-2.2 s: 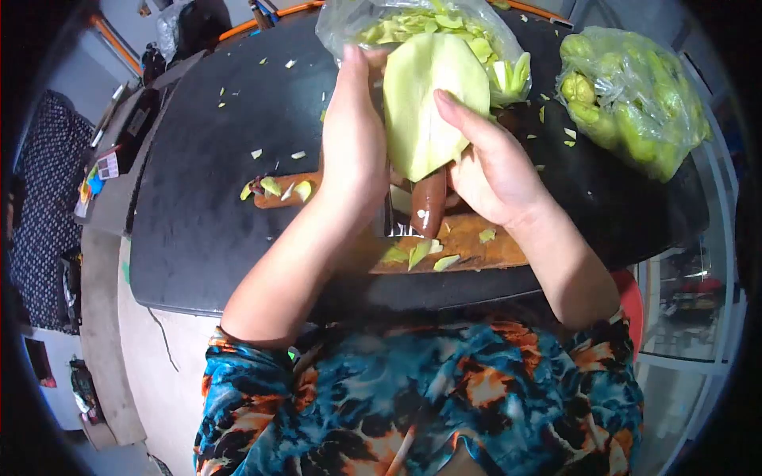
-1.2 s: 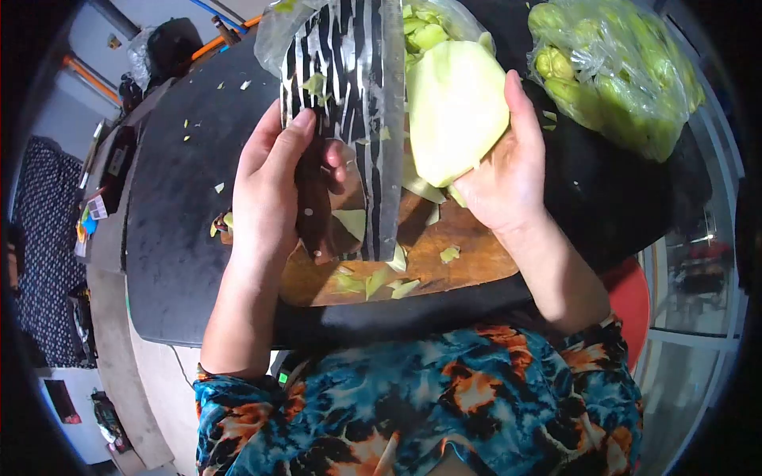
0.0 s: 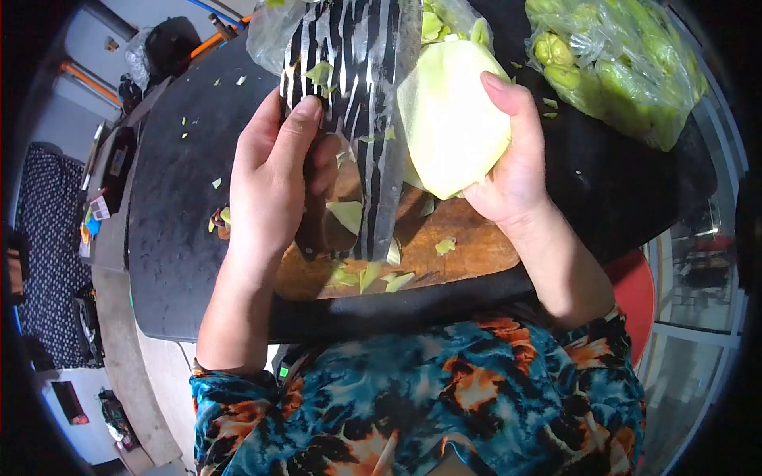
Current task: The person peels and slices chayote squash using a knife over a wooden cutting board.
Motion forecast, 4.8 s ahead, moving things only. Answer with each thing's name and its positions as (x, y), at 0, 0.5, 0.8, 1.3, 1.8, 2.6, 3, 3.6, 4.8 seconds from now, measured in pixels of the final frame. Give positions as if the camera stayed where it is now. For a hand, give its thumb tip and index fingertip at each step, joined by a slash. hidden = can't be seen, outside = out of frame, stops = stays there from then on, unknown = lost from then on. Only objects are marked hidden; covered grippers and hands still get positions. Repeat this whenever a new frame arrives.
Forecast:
striped cleaver with wooden handle: (354, 105) (356, 102) (360, 96) (357, 97) (361, 95) (375, 104) (388, 106) (369, 81) (432, 115)
peeled chayote half: (455, 117) (452, 120) (452, 118) (448, 123) (454, 124) (456, 129) (452, 132) (471, 95) (484, 125)
left hand: (308, 99)/(322, 102) (314, 91)/(327, 105) (319, 89)/(330, 106) (317, 95)/(327, 110) (319, 90)/(322, 111) (325, 95)/(337, 107) (340, 98)/(349, 113) (329, 60)/(336, 77) (392, 97)/(398, 118)
right hand: (502, 76)/(442, 62) (485, 80)/(431, 72) (479, 88)/(438, 73) (477, 80)/(431, 73) (480, 72)/(430, 71) (499, 80)/(437, 70) (486, 79)/(434, 73) (512, 45)/(455, 36) (508, 84)/(455, 69)

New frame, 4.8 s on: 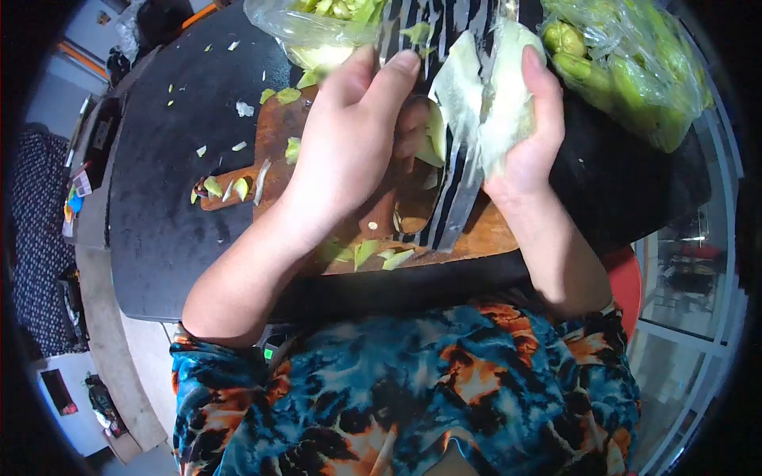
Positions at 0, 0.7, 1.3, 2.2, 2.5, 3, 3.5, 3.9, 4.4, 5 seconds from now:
striped cleaver with wooden handle: (443, 83) (361, 71) (383, 95) (382, 94) (382, 94) (382, 94) (382, 94) (382, 94) (378, 92) (645, 53)
peeled chayote half: (506, 95) (489, 54) (493, 42) (483, 47) (526, 110) (647, 327) (641, 330) hidden hidden hidden
peeled chayote half: hidden (432, 78) (432, 78) (432, 78) (432, 78) (432, 78) (432, 78) (432, 78) (425, 76) (416, 73)
left hand: (412, 53)/(415, 77) (332, 35)/(335, 53) (406, 64)/outside (460, 114)/(428, 88) (466, 138)/(441, 137) (310, 62)/(316, 90) (279, 88)/(287, 88) (312, 159)/(306, 141) (273, 207)/(276, 175) (422, 107)/(413, 45)
right hand: (537, 57)/(479, 35) (516, 23)/(476, 11) outside (504, 25)/outside (548, 82)/(544, 50) (660, 301)/(654, 304) (661, 300)/(652, 306) (668, 218)/(663, 210) (345, 192)/(353, 137) (629, 161)/(610, 83)

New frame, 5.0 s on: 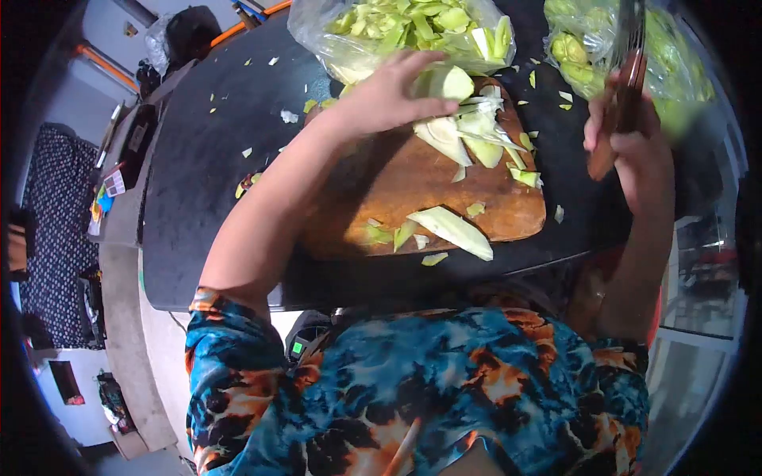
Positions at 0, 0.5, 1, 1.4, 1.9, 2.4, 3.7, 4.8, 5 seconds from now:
striped cleaver with wooden handle: (629, 48) (477, 269) (502, 49) (481, 79) (475, 80) (406, 205) (478, 107) (402, 157) (390, 155)
peeled chayote half: (443, 86) (270, 75) (302, 132) (396, 110) (394, 127) (395, 114) (399, 134) (411, 97) (412, 99)
pile of pale chayote shavings: (470, 133) (470, 133) (435, 80) (438, 81) (445, 84) stops
long pale chayote slice: (454, 231) (445, 221) (472, 139) stops
left hand: (451, 110)/(440, 60) (263, 59)/(290, 47) (272, 102)/(296, 83) (387, 100)/(388, 83) (381, 127)/(384, 95) (378, 120)/(402, 98) (399, 150)/(387, 107) (401, 158)/(395, 134) (397, 163)/(389, 138)
right hand: (619, 135)/(599, 77) (525, 307)/(548, 271) (547, 61)/(521, 69) (523, 81)/(507, 97) (561, 164)/(511, 99) (444, 286)/(417, 210) (524, 187)/(510, 122) (432, 231)/(394, 177) (416, 230)/(372, 177)

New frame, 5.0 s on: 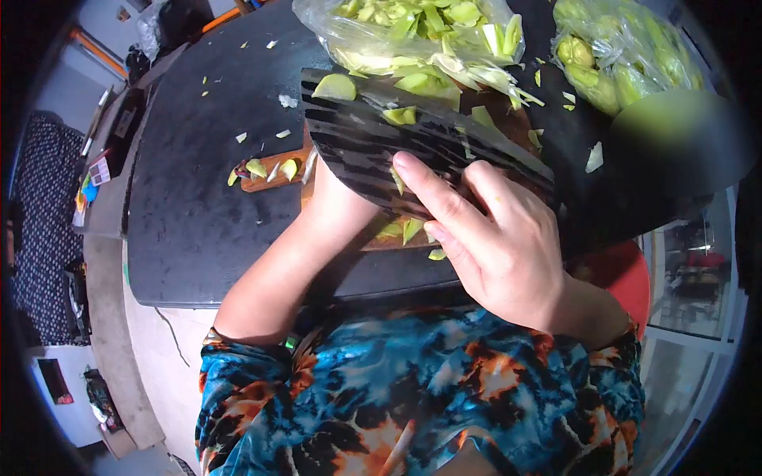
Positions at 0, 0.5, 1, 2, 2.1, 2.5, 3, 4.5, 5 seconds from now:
striped cleaver with wooden handle: (411, 143) (422, 115) (440, 28) (416, 135) (423, 130) (519, 63) (429, 136) (514, 69) (452, 166)
peeled chayote half: (426, 88) (436, 105) (446, 122) (430, 76) (428, 72) (419, 98) (418, 80) (442, 138) (419, 103)
left hand: (417, 152)/(410, 126) (417, 143)/(408, 118) (439, 148)/(438, 108) (414, 149)/(402, 121) (412, 146)/(403, 120) (432, 118)/(404, 71) (436, 164)/(422, 100) (458, 182)/(425, 92) (451, 157)/(402, 79)
right hand: (442, 223)/(406, 163) (458, 186)/(432, 126) (469, 75)/(455, 36) (436, 213)/(421, 155) (439, 205)/(424, 146) (531, 126)/(530, 82) (468, 221)/(454, 160) (540, 143)/(536, 95) (484, 236)/(471, 180)

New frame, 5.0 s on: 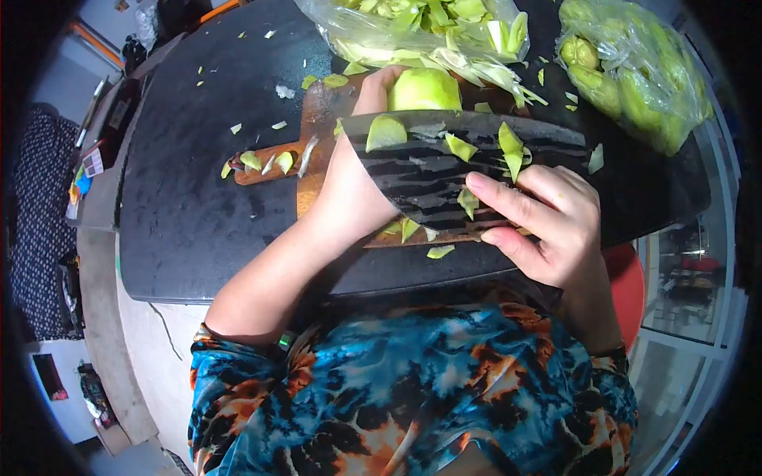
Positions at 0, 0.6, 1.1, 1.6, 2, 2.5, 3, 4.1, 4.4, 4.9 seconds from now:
striped cleaver with wooden handle: (458, 164) (499, 53) (485, 143) (505, 188) (485, 150) (479, 92) (472, 174) (520, 67) (474, 90) (478, 101)
peeled chayote half: (425, 98) (457, 146) (437, 109) (447, 132) (436, 103) (435, 124) (439, 114) (364, 104) (363, 110) (392, 128)
left hand: (456, 155)/(408, 72) (457, 187)/(438, 98) (470, 176)/(435, 102) (467, 181)/(461, 122) (461, 166)/(447, 106) (458, 168)/(438, 121) (462, 156)/(451, 110) (287, 77)/(404, 69) (308, 71)/(380, 59) (378, 100)/(406, 87)
right hand: (489, 237)/(478, 180) (519, 100)/(518, 69) (536, 216)/(521, 145) (547, 250)/(533, 191) (525, 214)/(509, 154) (539, 175)/(518, 106) (533, 239)/(512, 168) (575, 80)/(543, 65) (528, 98)/(492, 70) (527, 110)/(496, 89)

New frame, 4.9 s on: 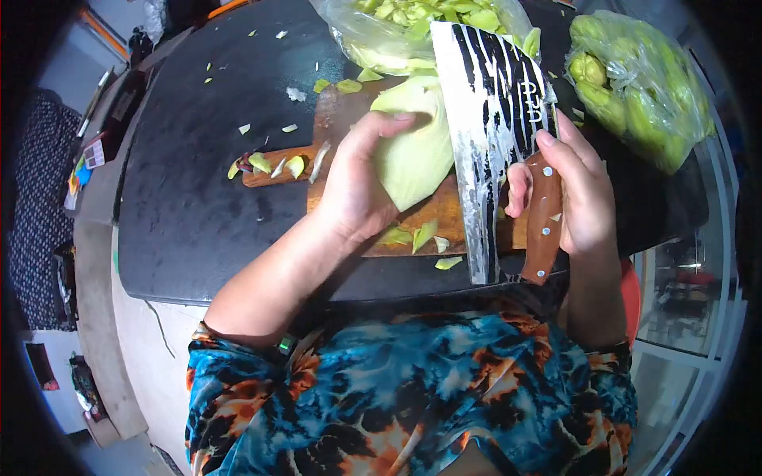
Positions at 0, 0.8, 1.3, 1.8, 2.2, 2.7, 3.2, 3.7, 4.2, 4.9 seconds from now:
striped cleaver with wooden handle: (498, 119) (514, 122) (515, 132) (503, 130) (504, 133) (480, 134) (472, 136) (477, 144) (461, 127) (458, 153)
peeled chayote half: (413, 140) (424, 144) (435, 159) (428, 157) (435, 162) (420, 163) (414, 162) (430, 171) (413, 152) (452, 61)
left hand: (403, 112)/(427, 99) (381, 85)/(442, 90) (409, 88)/(465, 119) (381, 84)/(453, 106) (402, 88)/(465, 124) (368, 98)/(440, 105) (378, 111)/(440, 108) (397, 116)/(451, 121) (378, 107)/(434, 104) (345, 13)/(410, 21)
right hand: (545, 131)/(516, 108) (563, 137)/(532, 130) (561, 136)/(539, 151) (542, 125)/(520, 120) (546, 128)/(524, 133) (515, 129)/(492, 124) (511, 137)/(491, 136) (511, 139)/(495, 146) (497, 122)/(478, 123) (458, 72)/(416, 53)

